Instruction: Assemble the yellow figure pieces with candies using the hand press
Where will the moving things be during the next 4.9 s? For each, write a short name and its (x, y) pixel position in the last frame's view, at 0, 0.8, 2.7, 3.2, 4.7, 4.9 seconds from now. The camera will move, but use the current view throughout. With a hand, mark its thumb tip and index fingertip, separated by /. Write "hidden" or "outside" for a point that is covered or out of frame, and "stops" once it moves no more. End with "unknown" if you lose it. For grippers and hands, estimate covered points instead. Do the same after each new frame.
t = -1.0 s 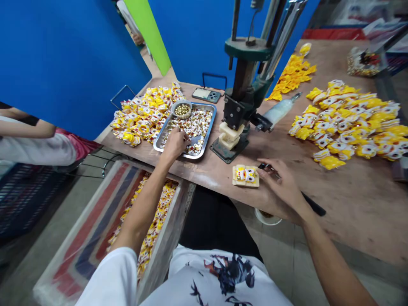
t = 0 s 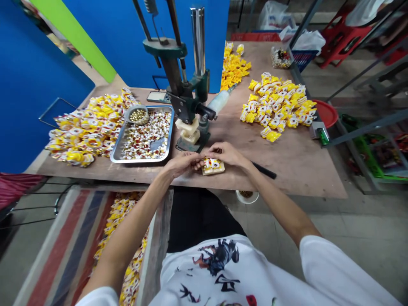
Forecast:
small black-handled hammer: (254, 165) (241, 152) (255, 157) stops
press lever with white wrapping: (219, 102) (219, 102) (219, 102) (219, 102) (199, 128) (192, 90)
yellow and white toy figure: hidden hidden (235, 142) (201, 158) hidden (185, 139)
left hand: (207, 156)/(204, 162) (205, 158)/(202, 159) (48, 118)/(44, 123) (204, 168)/(193, 151) unknown
right hand: (206, 155)/(207, 156) (235, 155)/(233, 151) (238, 134)/(241, 139) (203, 146)/(207, 152) (156, 180)/(177, 172) (205, 58)/(186, 93)

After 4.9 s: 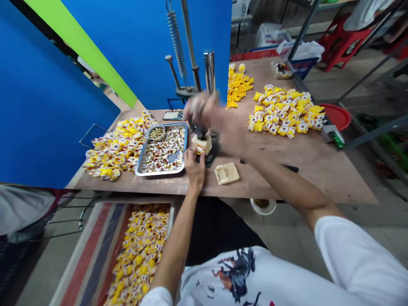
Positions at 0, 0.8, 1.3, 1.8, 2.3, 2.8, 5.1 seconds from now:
press lever with white wrapping: (209, 113) (227, 115) stops
yellow and white toy figure: (199, 150) (226, 169) (225, 171) (225, 171) (225, 173) (225, 170) hidden
left hand: (205, 150)/(200, 147) (224, 170)/(215, 170) (171, 152)/(172, 155) (169, 151)/(169, 152) (220, 167)/(217, 170) (219, 166)/(217, 168) (159, 148)/(159, 145)
right hand: (218, 90)/(202, 113) (228, 171)/(226, 163) (243, 157)/(242, 154) (237, 164)/(234, 163) (217, 164)/(219, 165) (232, 155)/(229, 154) (238, 161)/(233, 146)

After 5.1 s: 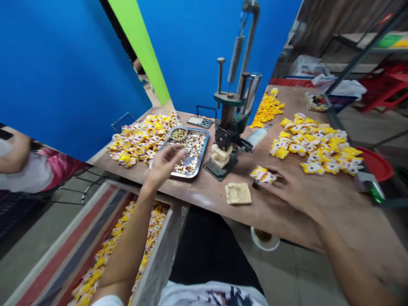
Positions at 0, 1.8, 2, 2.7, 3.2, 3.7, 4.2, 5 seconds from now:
yellow and white toy figure: (263, 175) (216, 160) (220, 170) (242, 195) stops
left hand: (184, 151)/(183, 148) (222, 164)/(214, 159) (219, 172)/(210, 170) (220, 172)/(212, 175) (187, 158)/(187, 158) (231, 175)/(225, 174) (236, 186)/(230, 188) (233, 186)/(228, 187)

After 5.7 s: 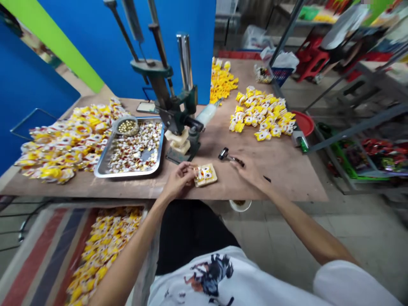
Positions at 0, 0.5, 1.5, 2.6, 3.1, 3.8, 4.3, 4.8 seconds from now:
press lever with white wrapping: (207, 114) (207, 114) (207, 114) (209, 113) (190, 136) (207, 113) stops
yellow and white toy figure: hidden (235, 129) (207, 154) (179, 143) (184, 153) (191, 168) (202, 171) (203, 174)
left hand: (201, 173)/(197, 166) (194, 184)/(190, 167) unknown
right hand: (232, 160)/(228, 156) (231, 130)/(233, 123) (209, 142)/(210, 147) (227, 93)/(216, 109) (141, 184)/(162, 175) (204, 160)/(212, 140) (204, 173)/(202, 168) (216, 161)/(214, 159)

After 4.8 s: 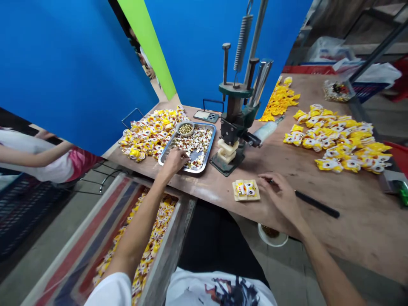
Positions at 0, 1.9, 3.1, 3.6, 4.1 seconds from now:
yellow and white toy figure: (245, 189) (249, 187) (225, 168) hidden hidden
left hand: (189, 157)/(188, 159) (240, 180)/(239, 183) (220, 176)/(215, 160) (166, 108)/(156, 107) (190, 126)/(184, 116)
right hand: (263, 180)/(260, 177) (284, 188)/(281, 186) unknown

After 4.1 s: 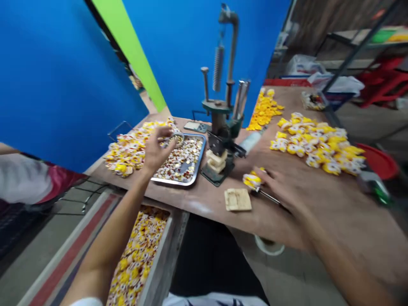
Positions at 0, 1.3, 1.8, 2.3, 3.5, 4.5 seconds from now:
yellow and white toy figure: hidden (216, 166) (217, 174) (219, 184) (237, 198) (239, 199)
left hand: (178, 141)/(173, 130) (217, 172)/(213, 167) (215, 175)/(216, 181) (214, 181)/(208, 182) (188, 163)/(190, 163) (232, 191)/(231, 192)

